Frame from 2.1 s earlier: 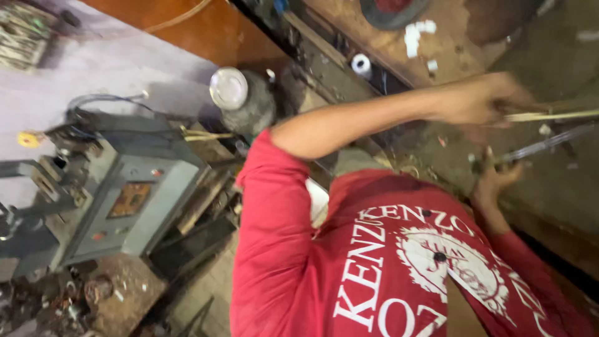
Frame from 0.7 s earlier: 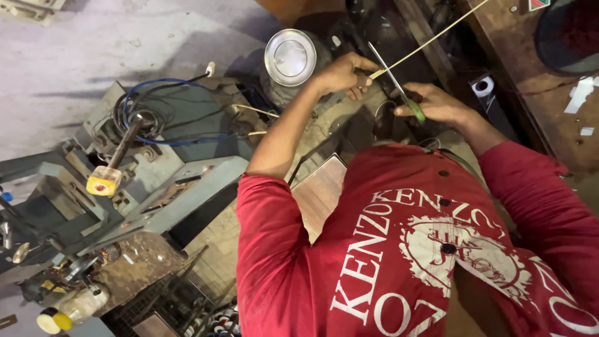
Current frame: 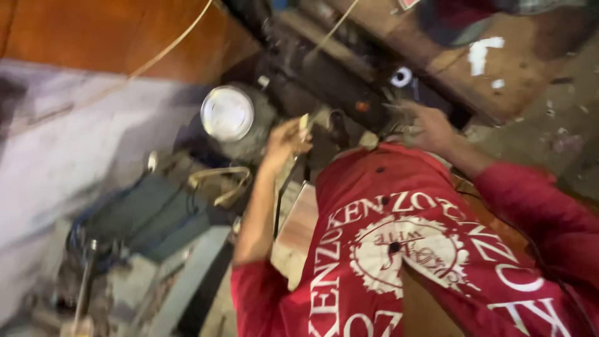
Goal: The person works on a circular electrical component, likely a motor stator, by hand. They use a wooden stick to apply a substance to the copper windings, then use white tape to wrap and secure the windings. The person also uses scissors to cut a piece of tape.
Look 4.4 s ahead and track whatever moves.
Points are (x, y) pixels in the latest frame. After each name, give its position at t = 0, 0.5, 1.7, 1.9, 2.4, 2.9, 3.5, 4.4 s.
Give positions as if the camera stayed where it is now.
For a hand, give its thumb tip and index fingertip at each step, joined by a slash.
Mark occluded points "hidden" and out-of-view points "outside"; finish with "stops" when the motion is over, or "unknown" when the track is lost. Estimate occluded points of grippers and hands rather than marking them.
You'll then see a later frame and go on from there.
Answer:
green-handled scissors: (393, 108) (521, 57) stops
bunch of short cream sleeve pieces: (303, 124) (398, 108) (436, 3) (424, 19) (458, 37) (486, 6) outside outside
left hand: (302, 133)/(302, 122) (398, 118)/(394, 89) outside outside (477, 3)/outside outside outside outside
right hand: (393, 138)/(397, 103) (483, 103)/(490, 94) (426, 3)/outside (413, 30)/(415, 21) (451, 48)/(454, 38) (481, 25)/(475, 23) (510, 2)/outside outside

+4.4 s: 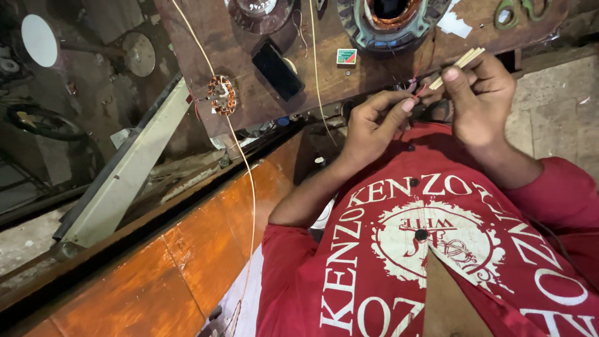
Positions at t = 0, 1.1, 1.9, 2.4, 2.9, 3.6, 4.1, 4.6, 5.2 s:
bunch of short cream sleeve pieces: (457, 68) (442, 72) (433, 81) (455, 71) (447, 71) (423, 78) (418, 76) (418, 78) (419, 106)
thin red and black lead wires: (418, 91) (408, 86) (407, 96) (404, 85) (406, 83) (396, 94) (392, 93) (394, 93) (399, 107)
left hand: (409, 105)/(415, 100) (402, 99)/(405, 89) (405, 109)/(404, 82) (395, 95)/(396, 79) (397, 96)/(399, 77) (398, 92)/(396, 68) (399, 89)/(394, 68) (399, 90)/(395, 67) (402, 109)/(398, 73)
right hand: (451, 70)/(447, 76) (437, 76)/(433, 76) (425, 87)/(423, 83) (448, 71)/(444, 77) (439, 72)/(436, 72) (422, 93)/(418, 87) (408, 90)/(405, 87) (415, 101)/(421, 87) (404, 112)/(400, 98)

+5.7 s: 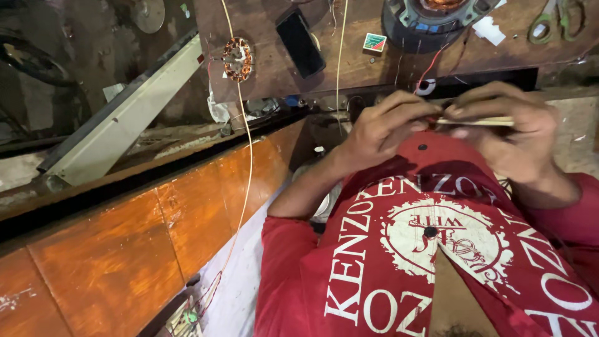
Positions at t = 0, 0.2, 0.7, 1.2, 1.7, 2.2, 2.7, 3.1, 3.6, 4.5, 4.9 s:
bunch of short cream sleeve pieces: (477, 122) (506, 102) (530, 65) (505, 69) (463, 66) (427, 65) (433, 71) (450, 70) (453, 67) (452, 69) (473, 56)
thin red and black lead wires: (433, 120) (454, 106) (483, 81) (471, 77) (458, 95) (446, 112) (442, 107) (446, 98) hidden hidden hidden
left hand: (421, 125)/(432, 106) (444, 114)/(451, 97) (467, 97)/(470, 80) (476, 94)/(484, 46) (473, 118)/(489, 103) (462, 156)/(479, 143) (449, 152)/(466, 143) (429, 74)/(424, 58) (442, 53)/(435, 36) (445, 55)/(457, 32) (468, 42)/(480, 21)
right hand: (471, 126)/(463, 116) (472, 107)/(479, 100) (493, 74)/(494, 76) (478, 75)/(478, 77) (471, 118)/(479, 102) (429, 79)/(427, 62) (444, 79)/(444, 75) (454, 78)/(451, 75) (459, 71)/(453, 71) (448, 92)/(444, 85) (475, 78)/(473, 67)

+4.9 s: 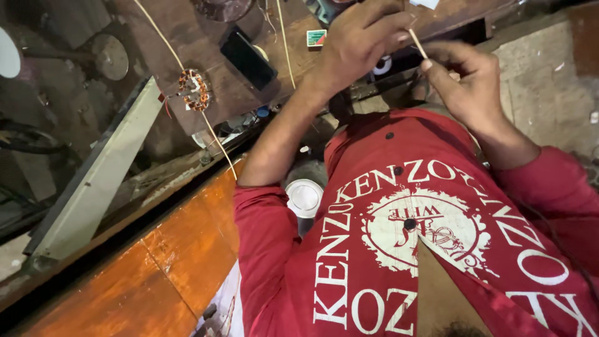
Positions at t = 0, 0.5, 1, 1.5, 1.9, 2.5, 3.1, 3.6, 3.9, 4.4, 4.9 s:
bunch of short cream sleeve pieces: (418, 44) (441, 32) (417, 28) (418, 41) (412, 40) (396, 51) (380, 62) (385, 50) (397, 39) (406, 35) (410, 26)
thin red and black lead wires: hidden (413, 27) (435, 44) (454, 58) hidden hidden hidden hidden hidden hidden (384, 25)
left hand: (405, 37)/(408, 16) (402, 32)/(406, 16) (400, 35)/(403, 18) (342, 59)/(319, 47) (366, 52)/(343, 48) (359, 61)/(351, 54) (378, 53)/(375, 50) (378, 47)/(372, 39) (382, 37)/(384, 15) (377, 29)/(381, 15) (375, 28)/(379, 16)
right hand: (426, 65)/(422, 55) (449, 40)/(454, 30) (433, 35)/(435, 23) (431, 45)/(435, 53) (428, 53)/(427, 49) (392, 71)/(395, 57) (387, 79)/(383, 59) (388, 65)/(386, 52) (397, 59)/(392, 50) (416, 44)/(419, 37) (418, 33)/(422, 24)

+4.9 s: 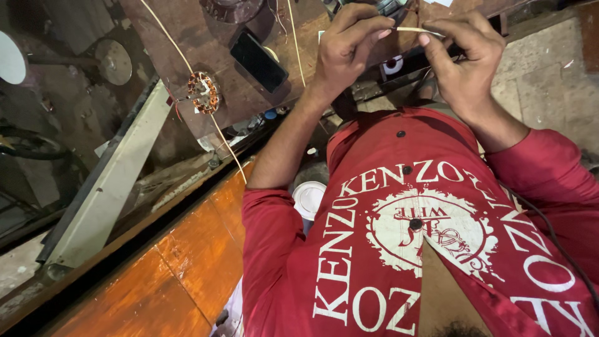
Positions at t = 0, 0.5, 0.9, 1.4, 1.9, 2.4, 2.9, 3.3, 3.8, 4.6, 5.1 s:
bunch of short cream sleeve pieces: (417, 30) (401, 34) (405, 35) (408, 31) (401, 46) (395, 60) (424, 39) (409, 31) (409, 30) (410, 29) (400, 33)
left hand: (382, 31)/(387, 20) (381, 33)/(386, 15) (330, 44)/(319, 30) (370, 40)/(363, 30) (388, 64)/(390, 47) (384, 36)/(390, 9) (380, 28)/(396, 11) (379, 35)/(396, 14) (387, 37)/(391, 12) (383, 34)/(385, 21) (382, 33)/(385, 19)
right hand: (426, 38)/(430, 28) (418, 46)/(420, 35) (424, 45)/(429, 46) (423, 45)/(428, 18) (389, 81)/(392, 65) (398, 65)/(391, 60) (430, 48)/(429, 35) (429, 42)/(426, 31) (427, 42)/(426, 29) (430, 40)/(427, 28) (420, 41)/(415, 31)

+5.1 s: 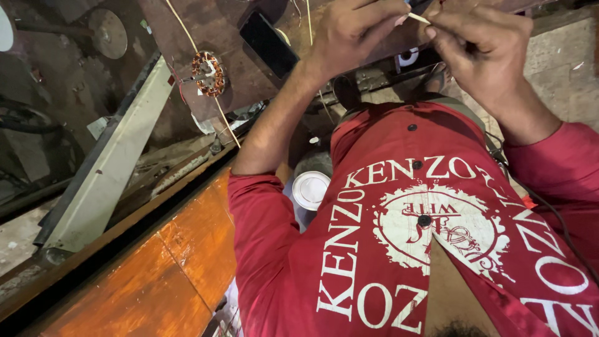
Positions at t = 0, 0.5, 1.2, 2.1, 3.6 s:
bunch of short cream sleeve pieces: (419, 19) (418, 32) (412, 25) (407, 37) (411, 25)
left hand: (400, 19)/(405, 3) (348, 53)/(346, 42) (409, 46)/(402, 20) (407, 34)/(424, 21) (418, 35)/(432, 19)
right hand: (440, 29)/(436, 18) (435, 42)/(438, 47) (426, 37)/(425, 31) (417, 42)/(426, 34) (421, 49)/(426, 35)

